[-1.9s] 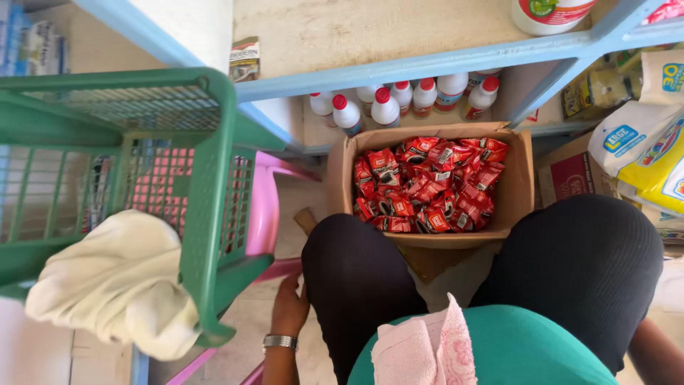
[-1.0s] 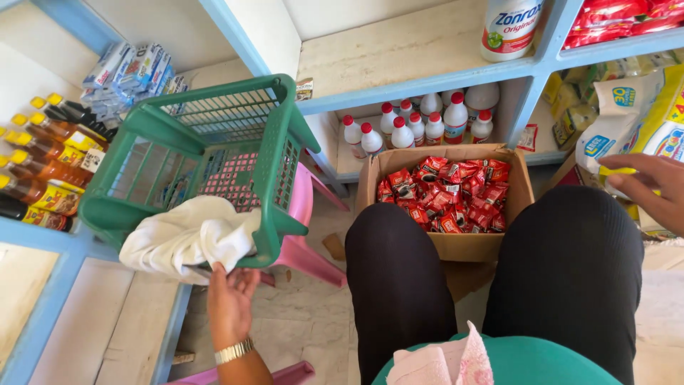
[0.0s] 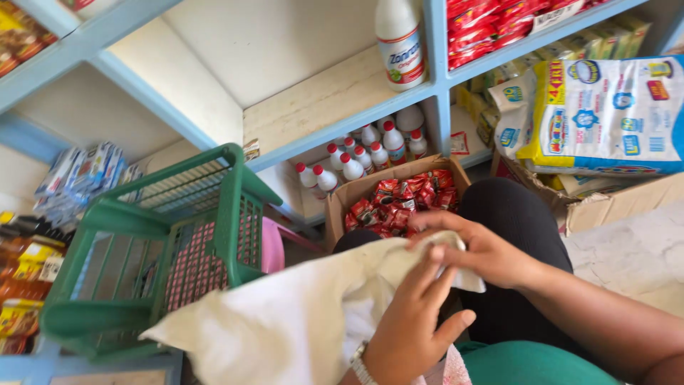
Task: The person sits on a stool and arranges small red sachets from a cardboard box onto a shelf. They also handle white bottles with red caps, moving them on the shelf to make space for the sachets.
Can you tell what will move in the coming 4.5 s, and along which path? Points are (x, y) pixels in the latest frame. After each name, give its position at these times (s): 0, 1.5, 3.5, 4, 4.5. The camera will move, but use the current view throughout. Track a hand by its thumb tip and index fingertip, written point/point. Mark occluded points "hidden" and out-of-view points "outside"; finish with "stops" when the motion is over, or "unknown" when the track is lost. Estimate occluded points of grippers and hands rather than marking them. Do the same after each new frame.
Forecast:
white cloth: (310, 310) (409, 211) (486, 257) (484, 264) (452, 258)
left hand: (468, 310)/(451, 252) (289, 189)/(284, 176) (264, 298)/(290, 289) (342, 340)/(355, 349) (314, 237)/(314, 227)
right hand: (435, 257)/(415, 213) (469, 277)/(443, 242) unknown

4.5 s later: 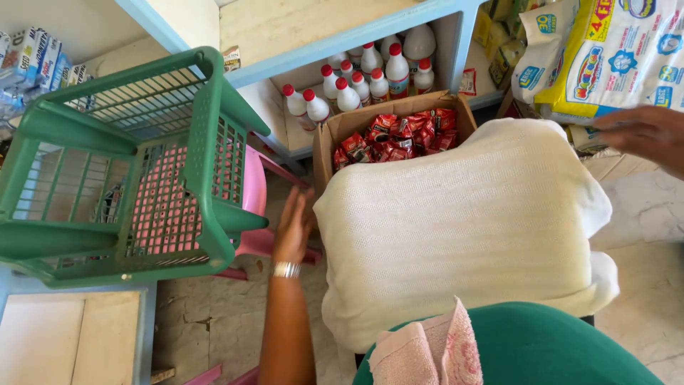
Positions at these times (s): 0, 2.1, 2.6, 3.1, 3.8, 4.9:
white Zonrox bottle with red cap: hidden outside outside outside outside (275, 118)
right hand: (630, 131)/(612, 116) outside outside outside (426, 3)/outside (316, 142)/(302, 111)

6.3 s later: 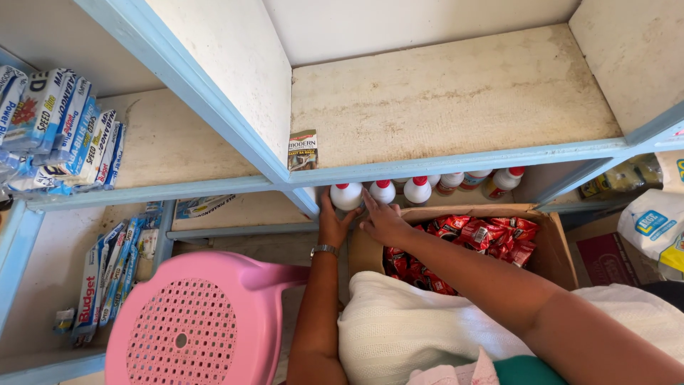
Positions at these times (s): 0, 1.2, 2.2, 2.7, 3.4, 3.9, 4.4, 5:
white Zonrox bottle with red cap: (345, 196) (377, 206) stops
red coffee sachet: hidden hidden (515, 201) (519, 206) (541, 191) (548, 184) (552, 178) (545, 167)
left hand: (360, 210)/(330, 182) (494, 227)/(475, 203) (507, 192)/(497, 184) (497, 181)/(488, 182) (499, 182)/(487, 186) (532, 209)/(514, 179) (528, 201)/(515, 174) (523, 201)/(516, 194)
right hand: (363, 227)/(366, 187) (495, 229)/(470, 213) (543, 208)/(531, 188) (555, 208)/(550, 208) (583, 185)/(588, 158) (591, 177)/(593, 153) (598, 178)/(611, 165) (562, 193)/(570, 174)

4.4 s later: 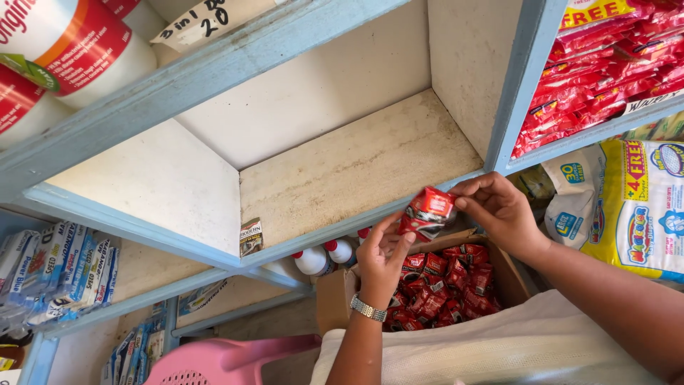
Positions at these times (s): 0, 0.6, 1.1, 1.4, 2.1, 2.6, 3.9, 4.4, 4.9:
red coffee sachet: (427, 213) (424, 204) (427, 189) (438, 168) (420, 143) (404, 124) (417, 85) (421, 86) (422, 88)
left hand: (413, 235)/(401, 216) (413, 235)/(409, 230) (414, 216)/(405, 203) (423, 187)/(416, 182) (413, 167)/(409, 165) (407, 158)/(400, 144) (411, 128)/(406, 100) (416, 131)/(406, 96) (413, 140)/(407, 101)
right hand: (462, 205)/(466, 193) (444, 221)/(446, 205) (449, 219)/(447, 190) (458, 212)/(458, 171) (439, 174)/(440, 142) (427, 135)/(420, 112) (429, 119)/(434, 85) (426, 125)/(434, 95) (425, 132)/(433, 98)

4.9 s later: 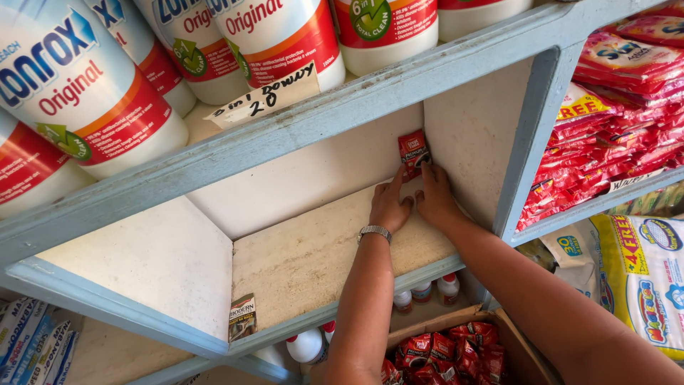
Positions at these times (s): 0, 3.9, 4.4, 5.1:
right hand: (420, 193)/(425, 162) (452, 339)/(431, 325) (469, 338)/(436, 315) (468, 337)/(446, 323)

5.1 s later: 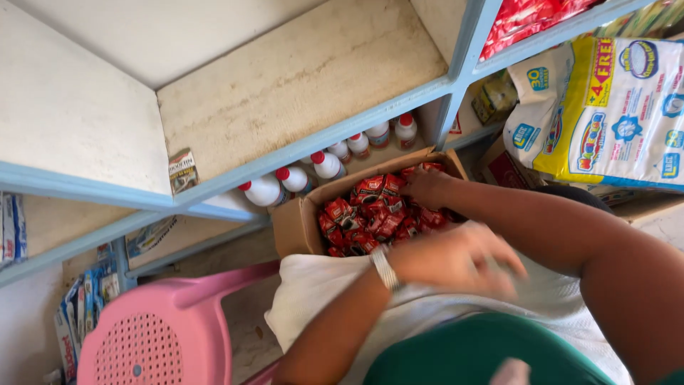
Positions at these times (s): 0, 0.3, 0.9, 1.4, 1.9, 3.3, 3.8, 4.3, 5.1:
red coffee sachet: hidden hidden hidden (410, 176) (402, 167) (386, 186) (382, 189) (384, 140) (380, 143)
left hand: (500, 293)/(513, 277) (414, 197)/(409, 186) (408, 210)/(408, 186) (410, 193)/(400, 188) (391, 180)/(384, 172) (369, 160)/(369, 167) (353, 155)/(352, 167) (360, 162)/(351, 150) (365, 160)/(361, 143)
right hand: (420, 206)/(402, 194) (424, 204)/(411, 185) (433, 187)/(407, 177) (417, 164)/(395, 154) (414, 152)/(411, 149) (404, 180)/(405, 173) (404, 184)/(405, 184) (418, 148)/(415, 144) (410, 172)/(400, 145)

